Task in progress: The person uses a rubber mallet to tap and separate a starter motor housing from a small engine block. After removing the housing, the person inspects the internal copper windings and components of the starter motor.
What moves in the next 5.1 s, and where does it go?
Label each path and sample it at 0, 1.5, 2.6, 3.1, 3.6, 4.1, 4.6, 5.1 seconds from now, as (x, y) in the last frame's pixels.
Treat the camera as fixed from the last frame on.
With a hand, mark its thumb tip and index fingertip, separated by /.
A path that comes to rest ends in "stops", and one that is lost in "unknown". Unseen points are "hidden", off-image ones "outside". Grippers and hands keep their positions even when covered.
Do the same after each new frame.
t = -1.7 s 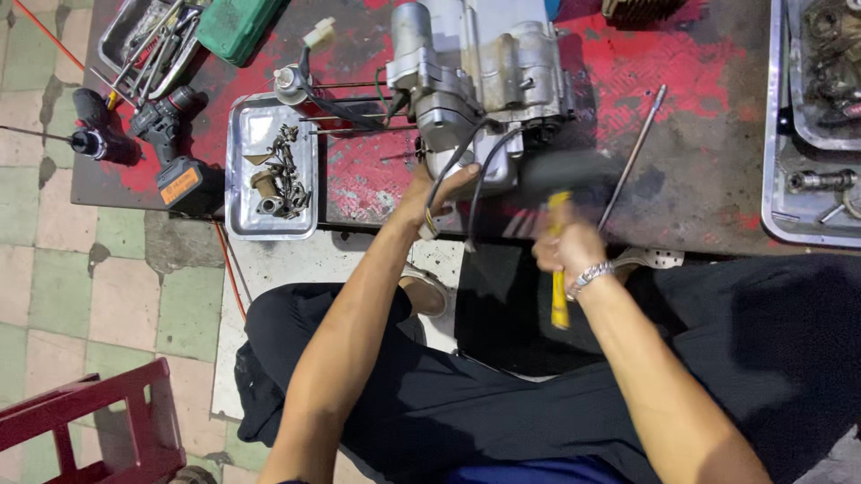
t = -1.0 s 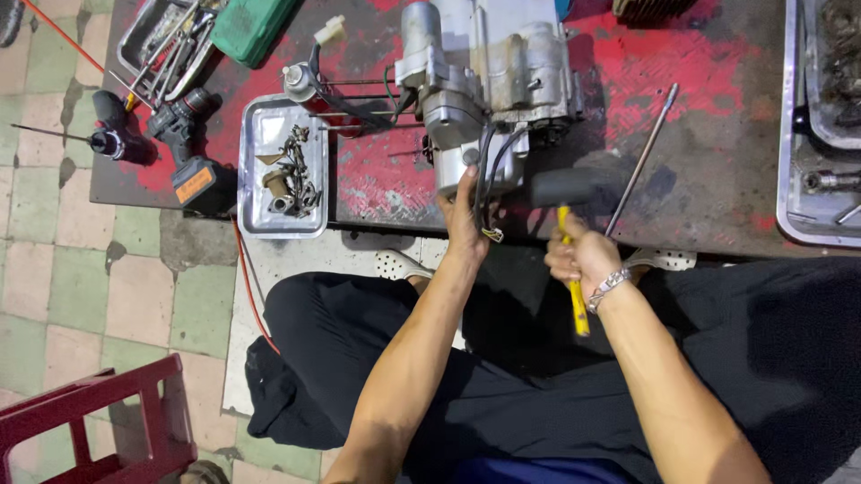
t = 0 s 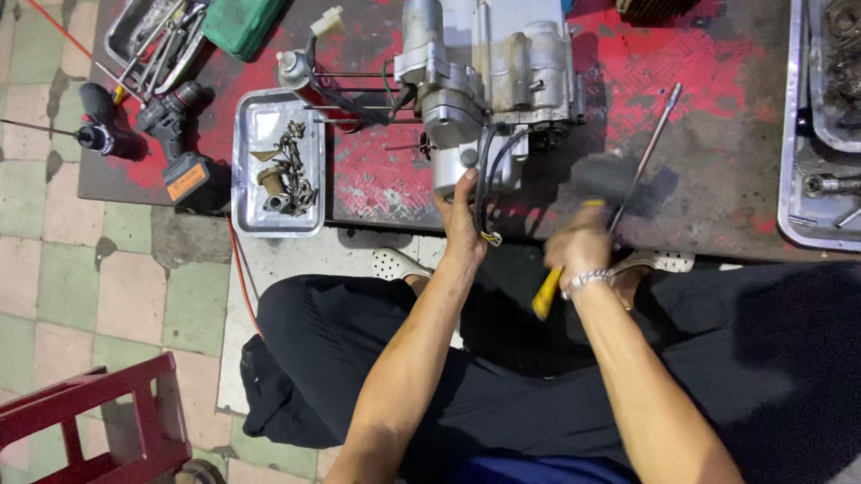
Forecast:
rubber mallet with yellow handle: (592, 210) (402, 221) (420, 251) (421, 261) (438, 251) (427, 247) (395, 186) (398, 262)
small silver engine block: (498, 70) (474, 83) (463, 92) (475, 99) (472, 87) (467, 93) (473, 82) (469, 95)
silver motor housing cover with cable: (471, 161) (458, 171) (481, 179) (492, 189) (490, 177) (486, 183) (490, 176) (488, 183)
left hand: (468, 178)/(446, 181) (400, 209)/(412, 215) (420, 245)/(437, 247) (414, 247)/(431, 247) (432, 247)/(450, 251) (429, 244)/(444, 250) (398, 211)/(402, 202) (387, 254)/(405, 249)
right hand: (575, 214)/(566, 236) (462, 174)/(483, 174) (498, 193)/(506, 177) (502, 198)/(519, 182) (506, 191)/(516, 175) (504, 195)/(529, 172) (501, 191)/(530, 181) (499, 190)/(520, 175)

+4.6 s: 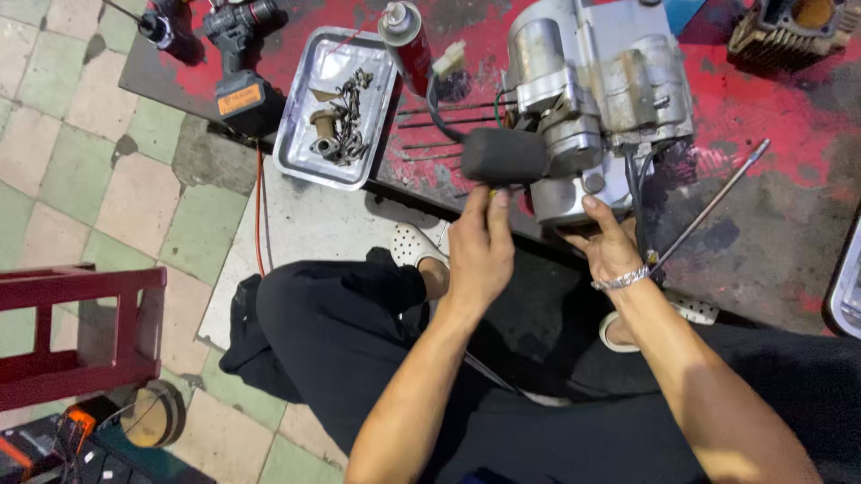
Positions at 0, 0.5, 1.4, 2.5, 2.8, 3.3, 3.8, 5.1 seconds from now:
rubber mallet with yellow handle: (502, 171) (452, 247) (491, 263) (603, 324) (648, 291) (684, 269) (633, 260) (590, 257)
small silver engine block: (603, 81) (595, 93) (597, 94) (623, 97) (641, 107) (666, 116) (679, 112) (568, 106)
silver motor housing cover with cable: (581, 186) (578, 192) (580, 194) (592, 192) (580, 189) (606, 195) (593, 192) (513, 182)
left hand: (498, 199)/(500, 190) (443, 235)/(463, 235) (487, 249)/(503, 258) (704, 247)/(662, 194) (664, 61)/(653, 54) (597, 254)/(653, 217) (582, 234)/(587, 201) (468, 183)/(472, 180)
right hand: (587, 205)/(609, 201) (587, 203)/(601, 192) (588, 200)/(593, 185) (597, 321)/(590, 321) (638, 296)/(617, 295) (667, 275)/(640, 271) (617, 263)/(599, 262) (574, 273)/(560, 281)

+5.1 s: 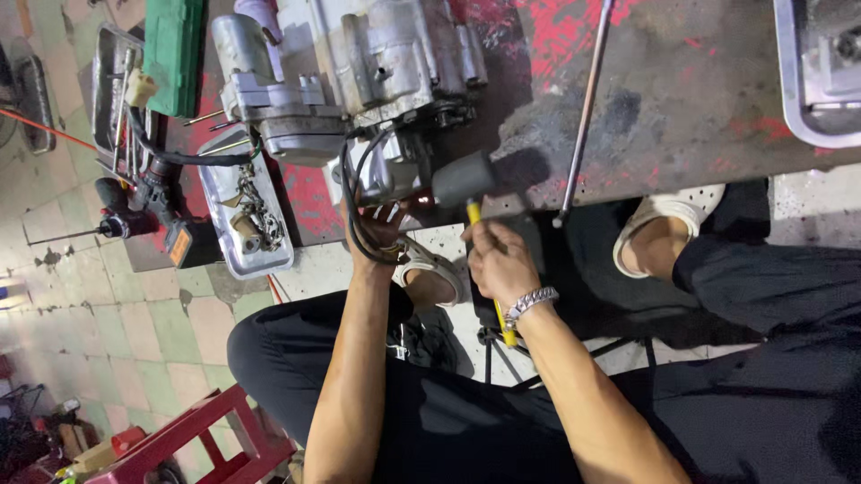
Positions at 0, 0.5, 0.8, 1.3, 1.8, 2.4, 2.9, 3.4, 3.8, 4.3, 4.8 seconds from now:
rubber mallet with yellow handle: (472, 206) (474, 205) (470, 206) (490, 193) (493, 156) (526, 153) (559, 153) (469, 185) stops
small silver engine block: (361, 67) (362, 69) (358, 63) (346, 65) (323, 43) (323, 43) (323, 43) (323, 43) (312, 41) (285, 89) (247, 103)
silver motor housing cover with cable: (379, 169) (378, 171) (378, 168) (366, 169) (326, 181) (326, 181) (326, 181) (326, 181) (323, 183) (298, 226) (220, 226)
red aerosol spray can: (258, 19) (258, 19) (258, 19) (258, 19) (258, 19) (256, 35) (159, 92) (163, 103) stops
left hand: (347, 196)/(362, 183) (352, 202)/(368, 189) (358, 194)/(369, 182) (367, 184)/(358, 185) (233, 220)/(237, 217) (242, 38)/(266, 65) (197, 95)/(146, 83) (311, 178)/(317, 177) (319, 175)/(371, 161) (302, 215)/(362, 195) (246, 207)/(319, 220)
right hand: (477, 224)/(469, 241) (483, 219)/(474, 238) (486, 214)/(478, 239) (490, 203)/(490, 226) (511, 175)/(523, 135) (553, 224)/(564, 191) (572, 233)/(563, 204) (482, 155)/(487, 155) (395, 142)/(399, 138) (386, 165)/(403, 162) (347, 139)/(376, 159)

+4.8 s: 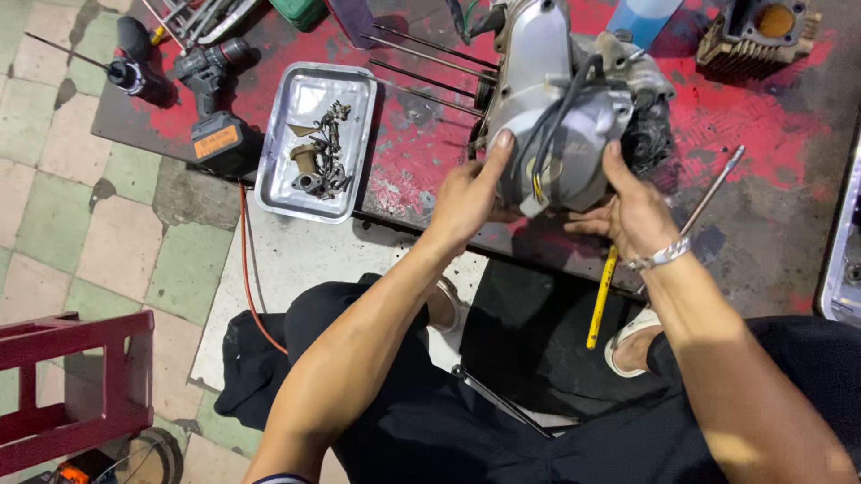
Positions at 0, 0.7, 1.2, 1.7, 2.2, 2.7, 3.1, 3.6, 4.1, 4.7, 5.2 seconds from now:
small silver engine block: (576, 74) (600, 34) (588, 62) (580, 69) (572, 73) (566, 75) (554, 77) (579, 52) (589, 77) (579, 93) (582, 84)
silver motor housing cover with cable: (558, 141) (584, 71) (591, 47) (585, 44) (583, 49) (575, 53) (565, 46) (576, 52) (557, 141) (536, 183) (525, 186)
left hand: (503, 139)/(502, 187) (523, 57)/(499, 139) (522, 6)/(497, 89) (500, 1)/(484, 79) (502, 7)/(494, 87) (500, 5)/(500, 75) (487, 1)/(496, 52) (500, 14)/(503, 93) (491, 140)/(509, 159) (479, 173)/(502, 180) (476, 175)/(481, 172)
right hand: (616, 146)/(572, 172) (641, 63)/(626, 118) (632, 20)/(650, 85) (681, 8)/(652, 54) (634, 29)/(627, 32) (608, 34)/(619, 35) (609, 21)/(618, 29) (608, 53)/(628, 44) (570, 182)/(581, 152) (551, 214)/(575, 177) (554, 234)/(581, 212)

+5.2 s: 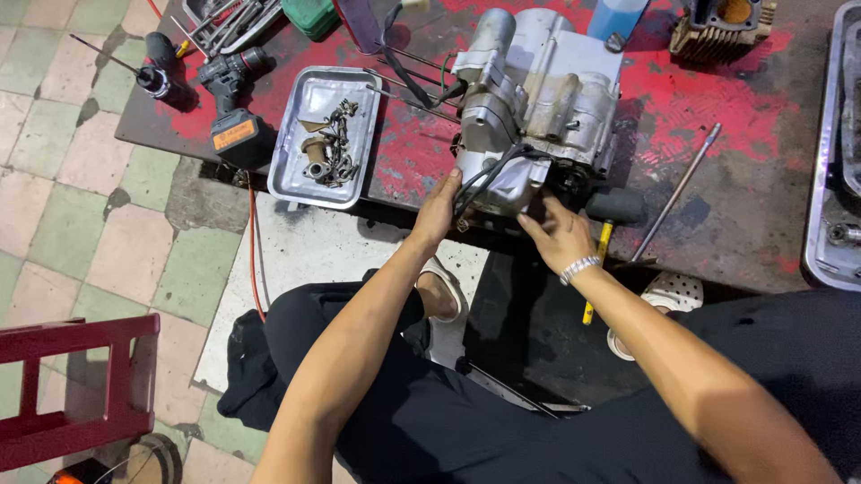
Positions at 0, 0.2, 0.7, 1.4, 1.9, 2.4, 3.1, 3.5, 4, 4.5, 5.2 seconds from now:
rubber mallet with yellow handle: (609, 226) (592, 215) (574, 199) (402, 154) (377, 154) (342, 156) (389, 158) (401, 165) (427, 148) (575, 242) (578, 230)
small silver engine block: (541, 94) (530, 93) (530, 93) (533, 95) (539, 96) (549, 92) (540, 106) (538, 100) (539, 101) (532, 106) (527, 106)
left hand: (454, 172)/(460, 174) (474, 203)/(447, 204) (525, 226)/(519, 236) (440, 190)/(484, 187) (445, 189)/(488, 186) (457, 193)/(489, 196) (450, 195)/(492, 192) (448, 192)/(490, 191) (456, 187)/(495, 193) (482, 177)/(473, 185) (479, 191)/(461, 193)
right hand: (526, 223)/(549, 204) (559, 265)/(597, 245) (591, 257)/(573, 266) (517, 232)/(525, 228) (501, 189)/(514, 191) (485, 202)/(502, 200) (487, 184)/(506, 185) (492, 189)/(509, 191) (533, 214)/(531, 191) (587, 284)/(568, 301) (576, 262)/(557, 276)

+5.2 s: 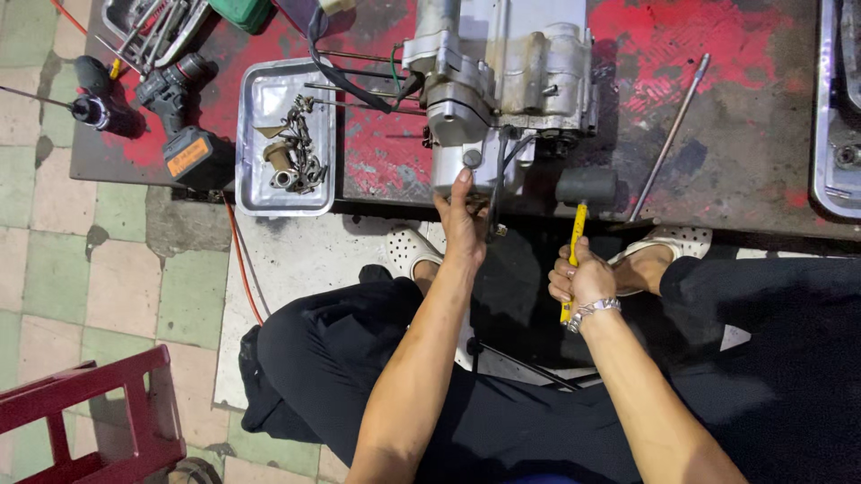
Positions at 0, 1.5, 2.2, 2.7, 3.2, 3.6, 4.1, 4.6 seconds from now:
rubber mallet with yellow handle: (583, 208) (658, 95) stops
silver motor housing cover with cable: (475, 159) (485, 161) (475, 166) (474, 166) (471, 166) (486, 217) (480, 258) (494, 267)
left hand: (464, 180)/(445, 179) (482, 183)/(457, 193) (457, 178)/(453, 184) (456, 180)/(452, 188) (452, 202)/(442, 199) (455, 236)/(465, 222) (424, 259)/(459, 240) (441, 253)/(464, 244)
right hand: (584, 235)/(565, 254) (521, 169)/(509, 168) (510, 165)/(506, 166) (510, 167)/(502, 162) (516, 187)/(502, 185) (515, 231)/(505, 224) (507, 278)/(516, 241) (534, 282)/(527, 267)

